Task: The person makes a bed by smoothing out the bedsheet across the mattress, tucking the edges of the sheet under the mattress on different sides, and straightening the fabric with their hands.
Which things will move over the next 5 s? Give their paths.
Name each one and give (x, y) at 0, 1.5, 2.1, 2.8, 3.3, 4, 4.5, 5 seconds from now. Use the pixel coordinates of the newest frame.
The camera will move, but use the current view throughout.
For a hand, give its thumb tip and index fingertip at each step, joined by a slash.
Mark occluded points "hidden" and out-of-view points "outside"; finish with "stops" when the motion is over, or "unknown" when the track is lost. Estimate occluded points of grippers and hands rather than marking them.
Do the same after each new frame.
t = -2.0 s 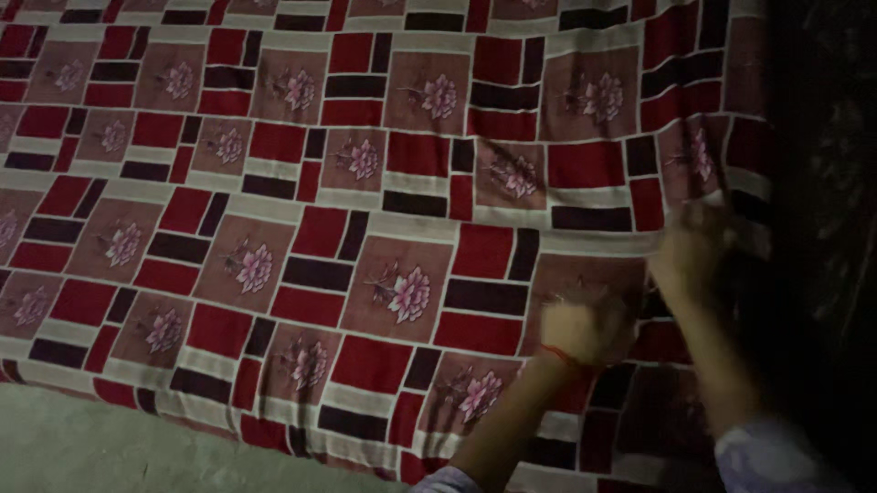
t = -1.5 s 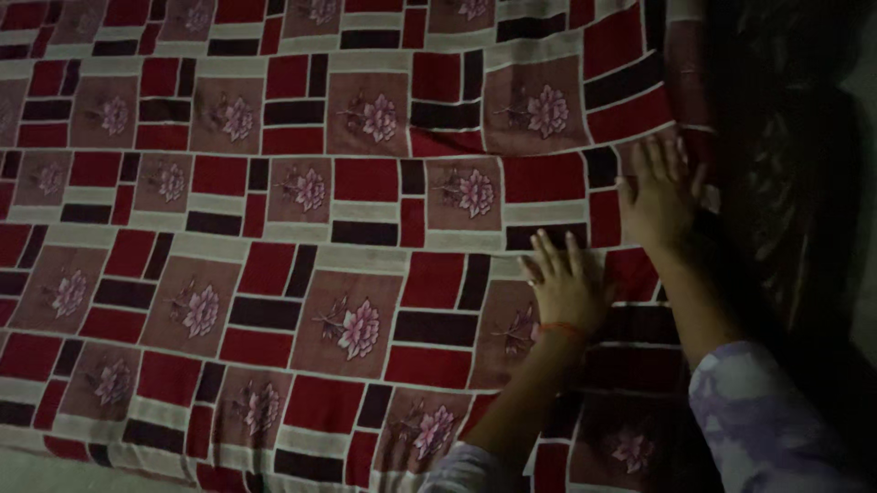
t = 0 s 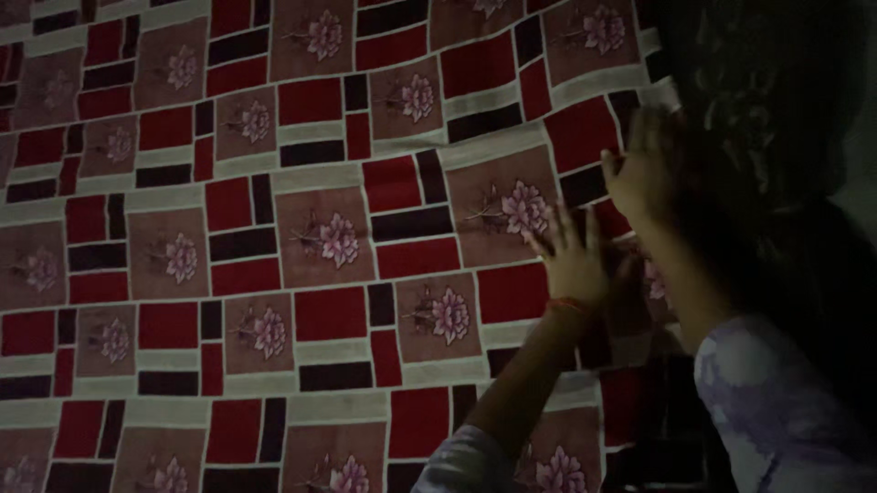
red patterned floral bedsheet: (343, 246) (345, 243) (336, 254) (351, 259) (338, 246) (362, 243) (365, 255) (371, 256)
left hand: (631, 253)/(586, 203) (662, 285)/(645, 240) (651, 330)/(635, 294) (683, 377)/(678, 352) (720, 412)/(717, 389) (658, 427)/(657, 414) (648, 399)/(641, 365) (642, 359)/(639, 317)
right hand: (601, 156)/(635, 111) (663, 192)/(680, 178) (649, 193)/(662, 180) (684, 327)/(691, 291) (671, 259)/(675, 255) (665, 449)/(706, 412) (682, 410)/(683, 373) (650, 292)/(690, 260)

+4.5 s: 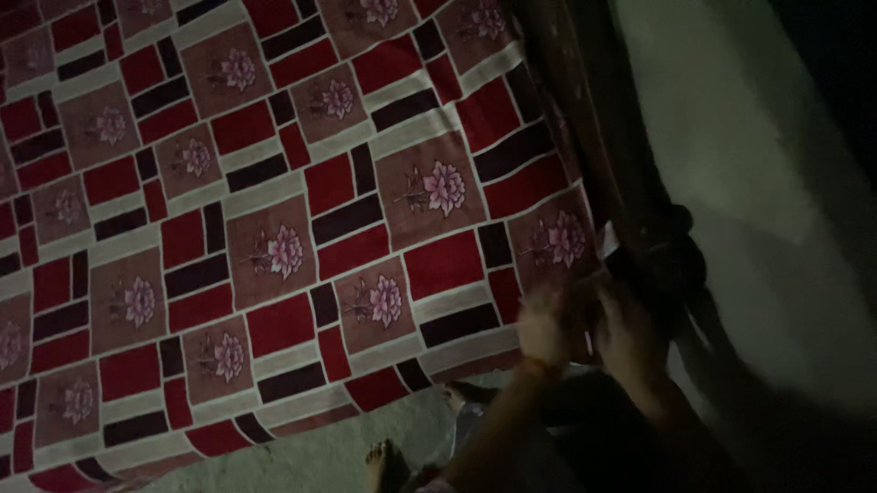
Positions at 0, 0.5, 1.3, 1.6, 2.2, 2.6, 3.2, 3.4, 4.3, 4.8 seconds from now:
red patterned floral bedsheet: (288, 212) (295, 214) (273, 233) (258, 236) (266, 237) (244, 240) (234, 255) (232, 247) (254, 232) (270, 211)
left hand: (574, 312)/(563, 281) (560, 272)/(551, 232) (463, 298)/(426, 261) (466, 309)/(427, 276) (386, 287)/(352, 256) (385, 312)/(360, 287) (340, 308)/(302, 284) (353, 330)/(315, 310) (406, 292)/(387, 261) (423, 311)/(397, 285)
right hand: (603, 314)/(598, 278) (566, 217)/(596, 181) (480, 272)/(494, 231) (477, 287)/(485, 250) (382, 273)/(381, 235) (389, 302)/(383, 271) (349, 302)/(342, 269) (362, 336)/(354, 304) (405, 275)/(403, 236) (435, 291)/(430, 258)

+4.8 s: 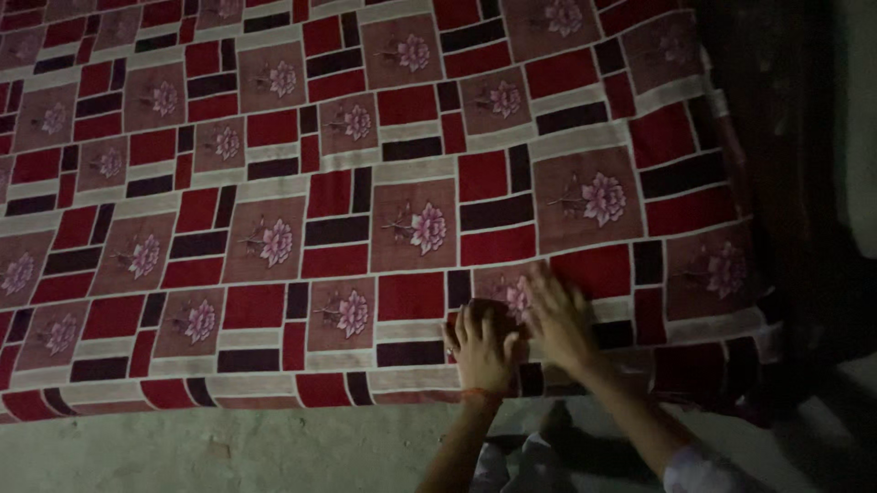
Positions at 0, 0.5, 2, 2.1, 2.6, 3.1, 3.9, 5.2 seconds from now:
red patterned floral bedsheet: (384, 205) (389, 204) (373, 186) (378, 187) (390, 196) (395, 192) (372, 181) (368, 143)
left hand: (517, 330)/(490, 300) (571, 292)/(554, 252) (693, 346)/(667, 297) (701, 358)/(679, 308) (702, 377)/(709, 354) (667, 402)/(680, 383) (611, 410)/(600, 399) (586, 411)/(583, 399)
right hand: (523, 313)/(524, 280) (573, 278)/(582, 241) (704, 314)/(750, 285) (714, 339)/(755, 307) (699, 391)/(708, 384) (708, 422)/(708, 419) (685, 390)/(689, 388) (645, 366)/(664, 363)

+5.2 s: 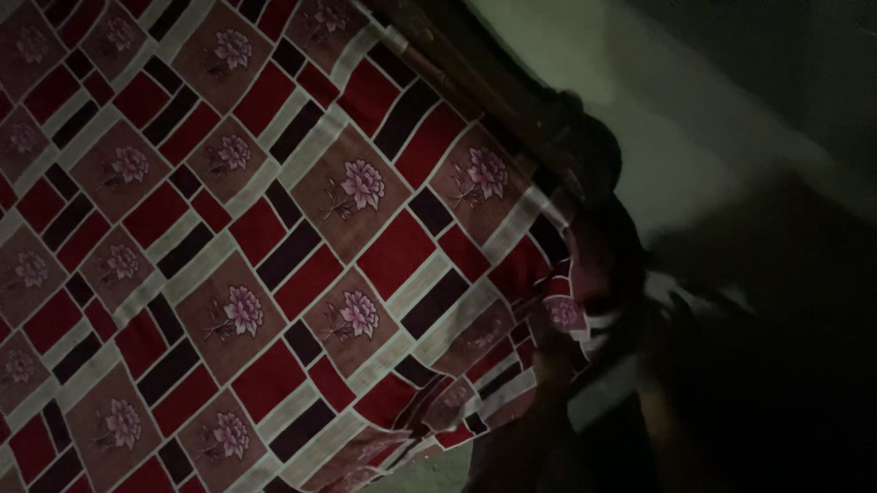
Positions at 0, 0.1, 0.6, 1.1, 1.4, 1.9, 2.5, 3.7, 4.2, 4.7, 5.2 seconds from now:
red patterned floral bedsheet: (247, 246) (248, 251) (265, 275) (273, 304) (287, 291) (303, 282) (325, 281) (326, 288) (304, 314) (276, 322) (249, 319)
left hand: (582, 346)/(576, 335) (572, 331)/(566, 319) (553, 334)/(542, 320) (526, 342)/(529, 323) (520, 330)/(526, 310) (507, 305)/(510, 288) (562, 280)/(557, 270) (589, 361)/(575, 341) (526, 246)/(469, 232) (539, 259)/(485, 239) (544, 267)/(486, 244)
right hand: (606, 280)/(625, 264) (599, 284)/(619, 266) (607, 258)/(614, 252) (621, 277)/(610, 271) (611, 261)/(604, 256) (586, 233)/(582, 230) (606, 264)/(605, 259) (637, 300)/(637, 297) (525, 236)/(516, 191) (537, 240)/(529, 195) (544, 248)/(534, 205)

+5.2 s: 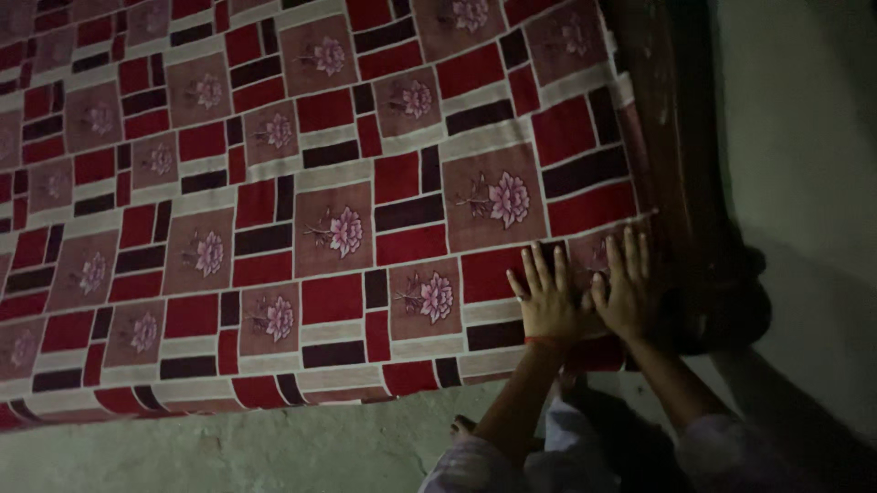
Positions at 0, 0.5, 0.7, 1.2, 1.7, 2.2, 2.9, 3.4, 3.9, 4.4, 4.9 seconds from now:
red patterned floral bedsheet: (329, 199) (345, 226) (352, 246) (366, 262) (369, 278) (371, 286) (375, 306) (390, 319) (400, 309) (404, 291) (411, 279)
left hand: (588, 290)/(553, 247) (568, 293)/(541, 260) (520, 300)/(482, 275) (506, 338)/(478, 312) (475, 399)/(441, 379) (420, 393)/(378, 395) (440, 406)/(397, 416) (438, 436)/(437, 426) (440, 429)/(451, 405) (435, 404)/(450, 386) (434, 380)/(451, 364)
right hand: (597, 275)/(610, 237) (580, 278)/(587, 241) (535, 272)/(534, 237) (508, 316)/(497, 285) (446, 380)/(433, 342) (413, 329)/(398, 293) (417, 395)/(390, 363) (409, 455)/(380, 460) (417, 411)/(393, 412) (424, 428)/(399, 426) (493, 446)/(483, 419)

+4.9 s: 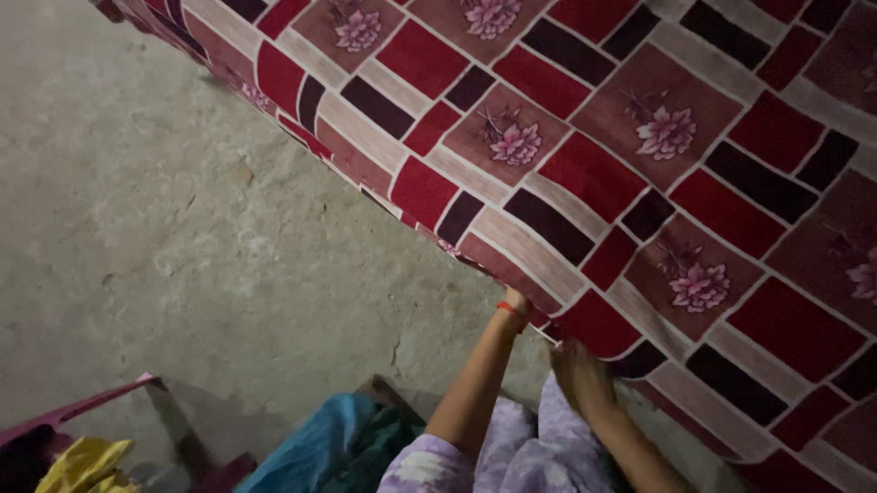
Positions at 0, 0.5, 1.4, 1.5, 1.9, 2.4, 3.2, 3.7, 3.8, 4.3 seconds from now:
red patterned floral bedsheet: (603, 157) (607, 168) (594, 171) (596, 172) (591, 171) (575, 175) (562, 148) (537, 137) (536, 135) (539, 121)
left hand: (525, 261)/(544, 259) (539, 281)/(537, 254) (529, 285)/(523, 269) (526, 281)/(520, 266) (515, 299)/(509, 281) (469, 240)/(502, 225) (489, 247)/(444, 236) (509, 236)/(480, 206) (514, 237)/(484, 206) (503, 241)/(497, 235)
right hand: (553, 353)/(560, 327) (562, 351)/(564, 337) (546, 358)/(555, 337) (549, 357)/(560, 336) (538, 323)/(548, 302) (604, 310)/(599, 303) (545, 270)/(560, 218) (537, 296)/(530, 252) (539, 295)/(533, 250) (603, 133)/(620, 90)

